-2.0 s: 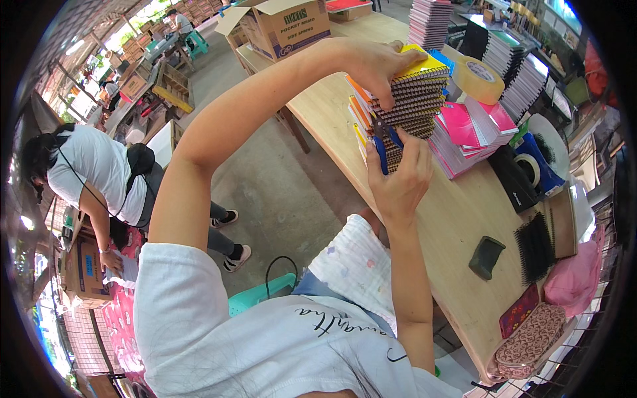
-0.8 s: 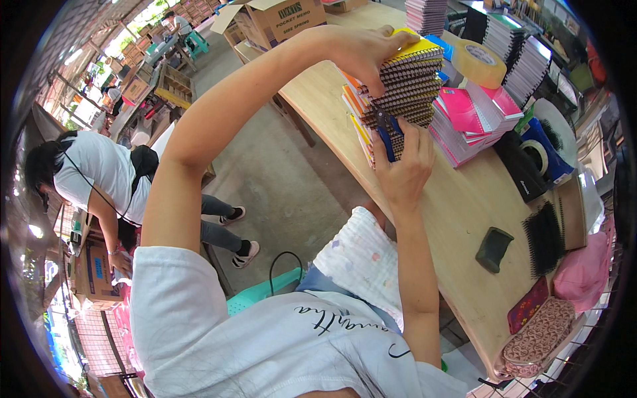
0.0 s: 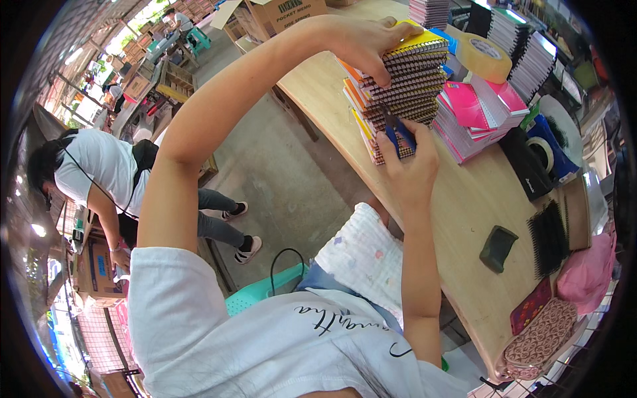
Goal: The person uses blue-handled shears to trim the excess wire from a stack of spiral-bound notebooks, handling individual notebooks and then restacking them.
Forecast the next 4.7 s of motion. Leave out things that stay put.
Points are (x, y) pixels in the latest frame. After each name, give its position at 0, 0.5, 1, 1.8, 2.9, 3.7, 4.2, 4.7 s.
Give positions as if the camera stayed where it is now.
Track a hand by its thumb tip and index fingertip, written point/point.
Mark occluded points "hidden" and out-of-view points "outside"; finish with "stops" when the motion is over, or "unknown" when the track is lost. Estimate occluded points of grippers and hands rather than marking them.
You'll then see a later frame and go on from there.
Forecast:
blue-handled shears: (393, 127) (388, 140) (383, 147) (376, 138) (384, 146) (383, 146) (390, 150) (395, 156)
left hand: (383, 79)/(419, 30) (383, 79)/(416, 30) (383, 80)/(418, 31) (381, 78)/(418, 29) (387, 78)/(416, 21) (387, 77)/(414, 20) stops
right hand: (383, 133)/(398, 127) (381, 136)/(383, 136) (374, 139)/(378, 140) (370, 144)/(391, 136) (376, 153)/(396, 145) (373, 151)/(391, 146) (382, 156)/(401, 148) (387, 157)/(401, 154)

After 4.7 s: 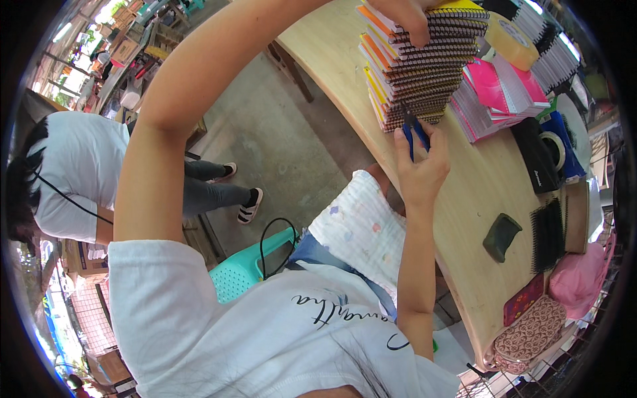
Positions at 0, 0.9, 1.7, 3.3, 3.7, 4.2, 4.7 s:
blue-handled shears: (411, 126) (403, 130) (401, 133) (420, 137) (418, 144) (408, 140) (400, 131)
right hand: (402, 126)/(417, 125) (398, 131)/(400, 132) (397, 135)/(401, 138) (402, 143)/(425, 136) (402, 152)/(426, 144) (395, 150)/(419, 140) (391, 136)/(412, 123)

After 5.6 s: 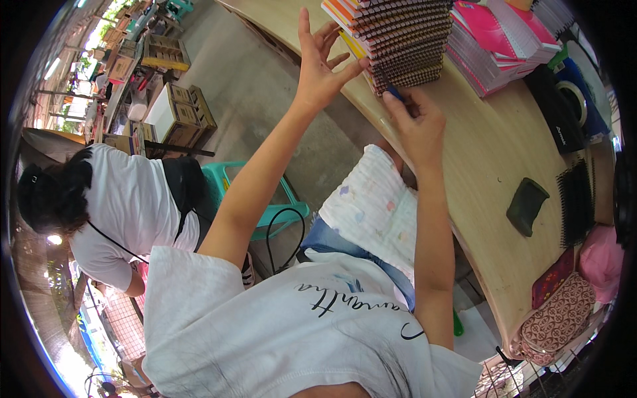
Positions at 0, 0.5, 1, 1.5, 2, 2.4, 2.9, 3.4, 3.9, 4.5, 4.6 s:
blue-handled shears: (393, 92) (388, 96) (392, 96) (392, 104) (398, 106) (401, 105) (401, 107) (401, 100) (413, 106) stops
left hand: (366, 65)/(304, 11) (368, 65)/(305, 11) (371, 65)/(308, 12) (372, 60)/(313, 11) (373, 62)/(310, 11) (375, 62)/(311, 10) (374, 69)/(317, 12) (351, 92)/(306, 42) (359, 101)/(308, 51) (388, 76)/(328, 31) (387, 75)/(326, 32)
right hand: (386, 97)/(397, 88) (383, 100)/(396, 96) (385, 104)/(402, 96) (386, 109)/(405, 98) (390, 112)/(406, 101) (395, 102)/(401, 110) (394, 113)/(410, 101) (393, 105)/(408, 91) (406, 117)/(423, 101) (407, 121)/(428, 105) (407, 121)/(428, 105)

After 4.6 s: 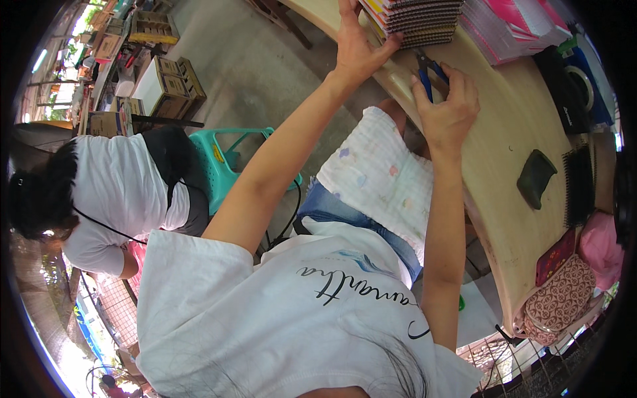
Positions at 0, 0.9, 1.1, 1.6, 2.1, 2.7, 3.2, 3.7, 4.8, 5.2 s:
blue-handled shears: (426, 69) (411, 59) (417, 61) (413, 64) (423, 74) (415, 69) (429, 60) (412, 68) (432, 81) (467, 96)
left hand: (398, 33)/outside (378, 44)/outside (373, 45)/outside (367, 43)/outside (367, 43)/outside unknown
right hand: (418, 79)/(441, 65) (406, 66)/(422, 52) (406, 62)/(415, 58) (405, 70)/(423, 59) (406, 58)/(418, 65) (407, 72)/(422, 60) (416, 61)/(428, 57) (409, 73)/(425, 65) (426, 84)/(441, 71) (460, 102)/(480, 96)

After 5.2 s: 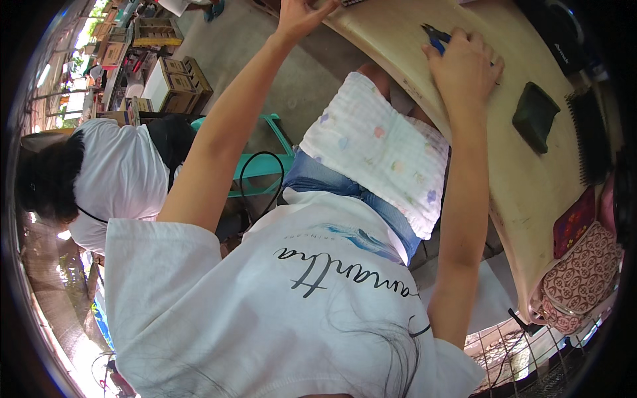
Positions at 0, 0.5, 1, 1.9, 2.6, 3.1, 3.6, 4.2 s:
blue-handled shears: (437, 38) (474, 53) stops
right hand: (432, 46)/(454, 38) outside outside outside outside outside outside outside

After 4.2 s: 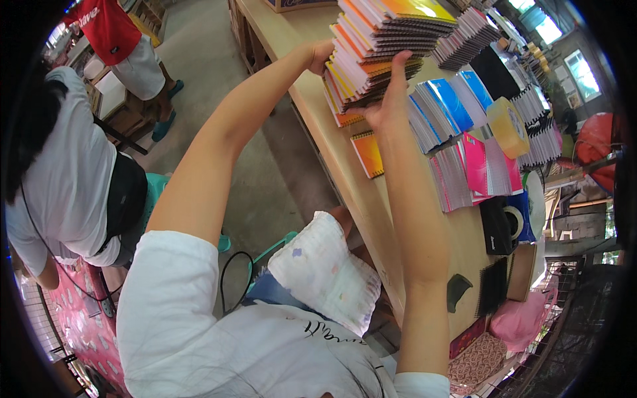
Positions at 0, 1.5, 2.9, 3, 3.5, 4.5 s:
blue-handled shears: (439, 267) (439, 267) (434, 253) (424, 262) (412, 256) (428, 256)
stack of yellow and orange spiral notebooks: (380, 48) (366, 61) stops
yellow spiral notebook: (370, 154) (391, 174) (371, 262) (368, 260) (365, 261) (389, 147)
left hand: (357, 45)/(361, 61) (377, 169)/(391, 167) (384, 239)/(388, 232) (383, 237)/(385, 230) (382, 234)/(382, 226) (362, 169)/(376, 171)
right hand: (412, 59)/(376, 64) (404, 196)/(416, 184) (422, 265)/(442, 247) (426, 271)/(441, 253) (416, 269)/(424, 251) (421, 267)/(439, 252)

